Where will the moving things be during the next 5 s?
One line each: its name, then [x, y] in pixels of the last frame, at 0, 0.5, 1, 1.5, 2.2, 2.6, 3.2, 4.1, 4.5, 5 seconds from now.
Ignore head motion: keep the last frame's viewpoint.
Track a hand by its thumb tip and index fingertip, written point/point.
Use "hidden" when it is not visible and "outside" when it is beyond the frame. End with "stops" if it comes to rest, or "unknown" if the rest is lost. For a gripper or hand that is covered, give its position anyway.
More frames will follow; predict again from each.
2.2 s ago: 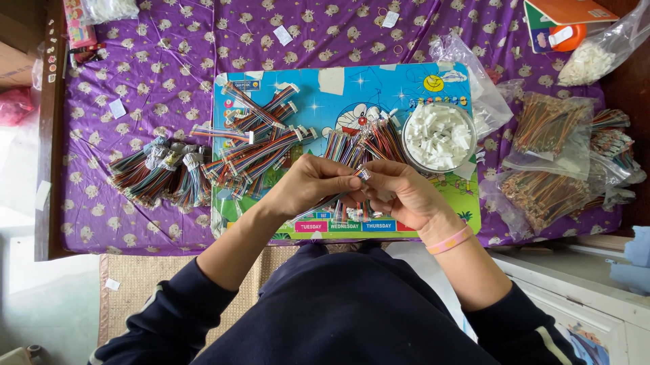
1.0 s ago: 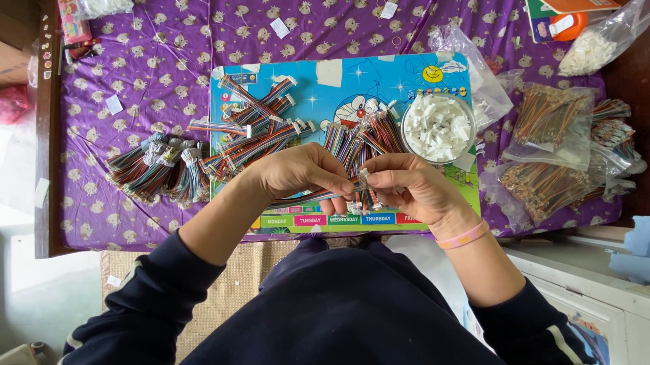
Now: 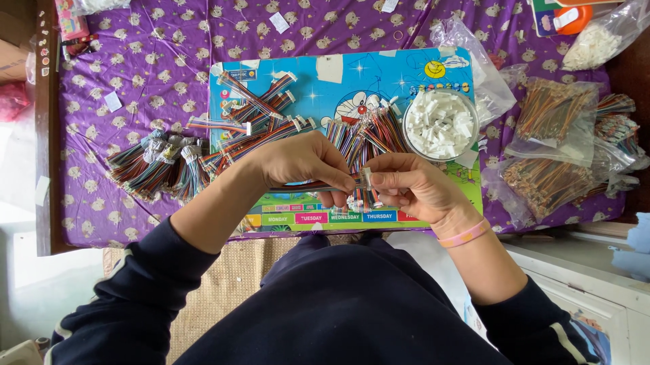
multicolored wire harness with white connectors: [310, 185] [307, 191] [306, 190] [305, 189] [307, 189] [305, 185] [305, 189] [306, 181] [302, 173] [299, 171]
left hand: [355, 191]/[357, 190] [352, 193]/[353, 193] [348, 189]/[349, 192] [350, 188]/[353, 188] [353, 191]/[353, 192] [347, 182]/[347, 188] [352, 186]/[347, 193] [349, 173]/[348, 190] [348, 167]/[348, 182] [352, 171]/[342, 189]
right hand: [371, 181]/[363, 168] [368, 180]/[361, 169] [362, 182]/[357, 177] [364, 180]/[361, 177] [366, 181]/[359, 176] [359, 175]/[357, 170] [361, 179]/[358, 175] [356, 173]/[357, 166] stops

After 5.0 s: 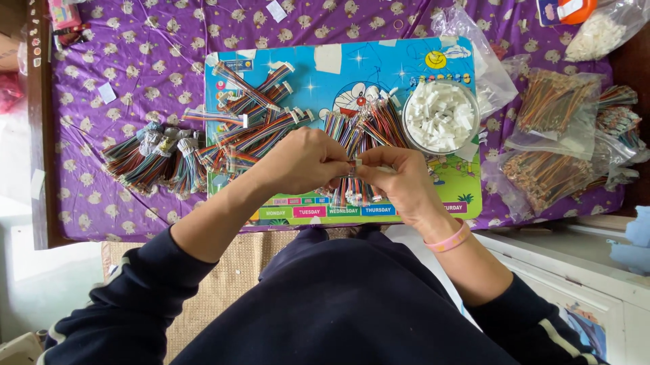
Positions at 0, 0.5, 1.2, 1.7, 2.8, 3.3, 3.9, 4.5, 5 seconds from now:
multicolored wire harness with white connectors: [297, 165] [300, 152] [310, 162] [314, 163] [253, 139] stops
multicolored wire harness with white connectors: hidden hidden hidden [363, 145] [368, 135] [373, 117] [341, 144] [339, 176] [344, 181]
left hand: [351, 164]/[341, 183] [353, 157]/[344, 167] [360, 164]/[348, 167] [315, 144]/[314, 153] [372, 152]/[383, 160] [379, 166]/[376, 182] [326, 89]/[339, 84] [367, 147]/[367, 151] [369, 154]/[367, 158]
right hand: [355, 169]/[356, 164] [361, 159]/[361, 151] [364, 158]/[365, 151] [378, 147]/[375, 147] [376, 164]/[384, 178] [377, 179]/[379, 192] [359, 199]/[350, 209] [366, 121]/[361, 129] [371, 120]/[371, 143]

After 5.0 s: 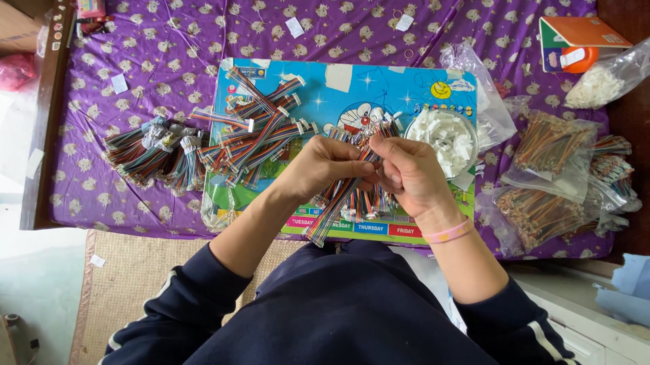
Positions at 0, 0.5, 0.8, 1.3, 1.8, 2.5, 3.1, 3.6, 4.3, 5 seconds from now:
multicolored wire harness with white connectors: [343, 193] [339, 196] [335, 190] [331, 187] [328, 194] [315, 190] stops
left hand: [370, 169]/[367, 173] [375, 160]/[377, 165] [369, 154]/[370, 158] [373, 155]/[374, 157] [367, 172]/[369, 174] [360, 188]/[362, 190] [362, 192]/[364, 194] [359, 192]/[359, 194] stops
right hand: [375, 136]/[373, 158] [372, 131]/[369, 156] [375, 125]/[386, 171] [377, 127]/[377, 165] [376, 162]/[369, 149] [380, 177]/[370, 169] [382, 182]/[371, 171] [377, 185]/[368, 176] [377, 186]/[369, 176] [371, 186]/[366, 179]

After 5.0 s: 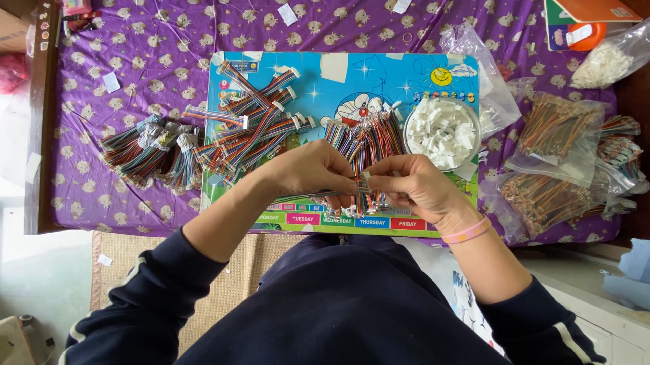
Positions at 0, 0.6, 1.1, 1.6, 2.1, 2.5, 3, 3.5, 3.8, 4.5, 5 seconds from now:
multicolored wire harness with white connectors: [309, 194] [306, 187] [309, 182] [311, 184] [307, 174] [314, 171] [327, 147] [324, 150] [325, 152] [323, 158] [323, 157]
left hand: [355, 190]/[357, 193] [355, 190]/[354, 197] [357, 178]/[358, 191] [356, 183]/[355, 193] [357, 169]/[350, 176] [356, 166]/[352, 172] [363, 165]/[369, 164] [361, 164]/[358, 165] [358, 164]/[358, 166] [362, 162]/[361, 162] [359, 164]/[356, 168]
right hand: [371, 183]/[365, 176] [361, 185]/[360, 180] [365, 174]/[363, 168] [359, 179]/[358, 175] [365, 171]/[364, 164] [367, 167]/[364, 160] [384, 150]/[382, 153] [385, 152]/[378, 153] [381, 154]/[373, 151] [375, 159]/[368, 155] [377, 160]/[370, 156]

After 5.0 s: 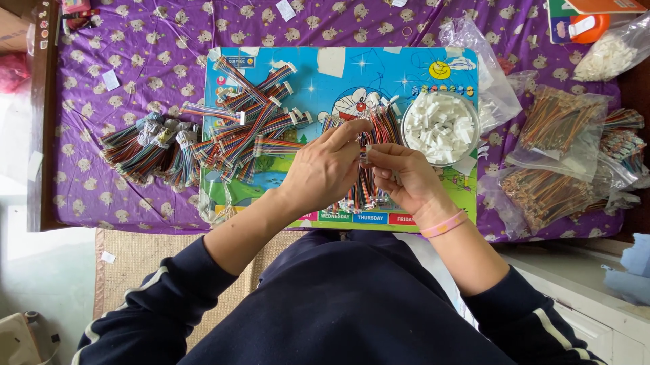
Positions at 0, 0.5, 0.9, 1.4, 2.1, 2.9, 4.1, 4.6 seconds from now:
multicolored wire harness with white connectors: [310, 150] [274, 142] [278, 123] stops
multicolored wire harness with white connectors: hidden hidden [401, 150] [389, 137] [399, 95] [345, 126] [345, 183] [339, 182]
left hand: [354, 159]/[351, 162] [301, 126]/[298, 124] [328, 142]/[330, 127] [379, 162]/[388, 166] [359, 134]/[391, 149] [345, 93]/[352, 99] [383, 153]/[382, 160] [375, 149]/[376, 155]
right hand: [373, 155]/[366, 152] [404, 152]/[407, 168] [409, 183]/[420, 180] [408, 157]/[406, 164] [389, 171]/[377, 180] [366, 181]/[363, 185] [379, 127]/[374, 136] [380, 125]/[374, 139]

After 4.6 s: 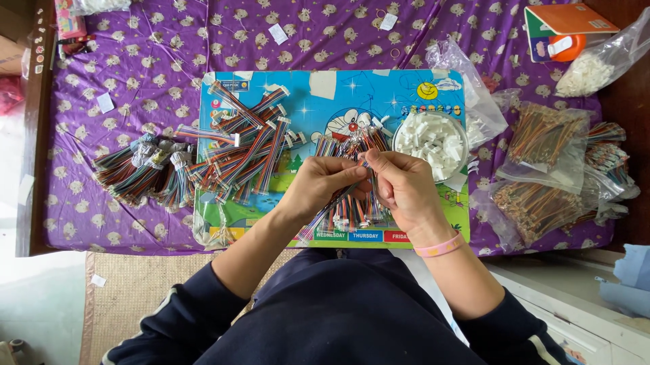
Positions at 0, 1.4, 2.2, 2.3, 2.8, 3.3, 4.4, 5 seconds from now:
multicolored wire harness with white connectors: [332, 205] [319, 199] [310, 198] [310, 198] [309, 196] stops
left hand: [366, 172]/[368, 177] [362, 190]/[369, 192] [353, 201]/[354, 204] [352, 200]/[352, 203] [351, 195]/[351, 200] stops
right hand: [370, 149]/[365, 162] [370, 192]/[360, 185] [373, 190]/[362, 180] [374, 189]/[364, 180] [373, 188]/[365, 179] [370, 189]/[363, 178] [369, 184]/[361, 176] [364, 188]/[358, 181]

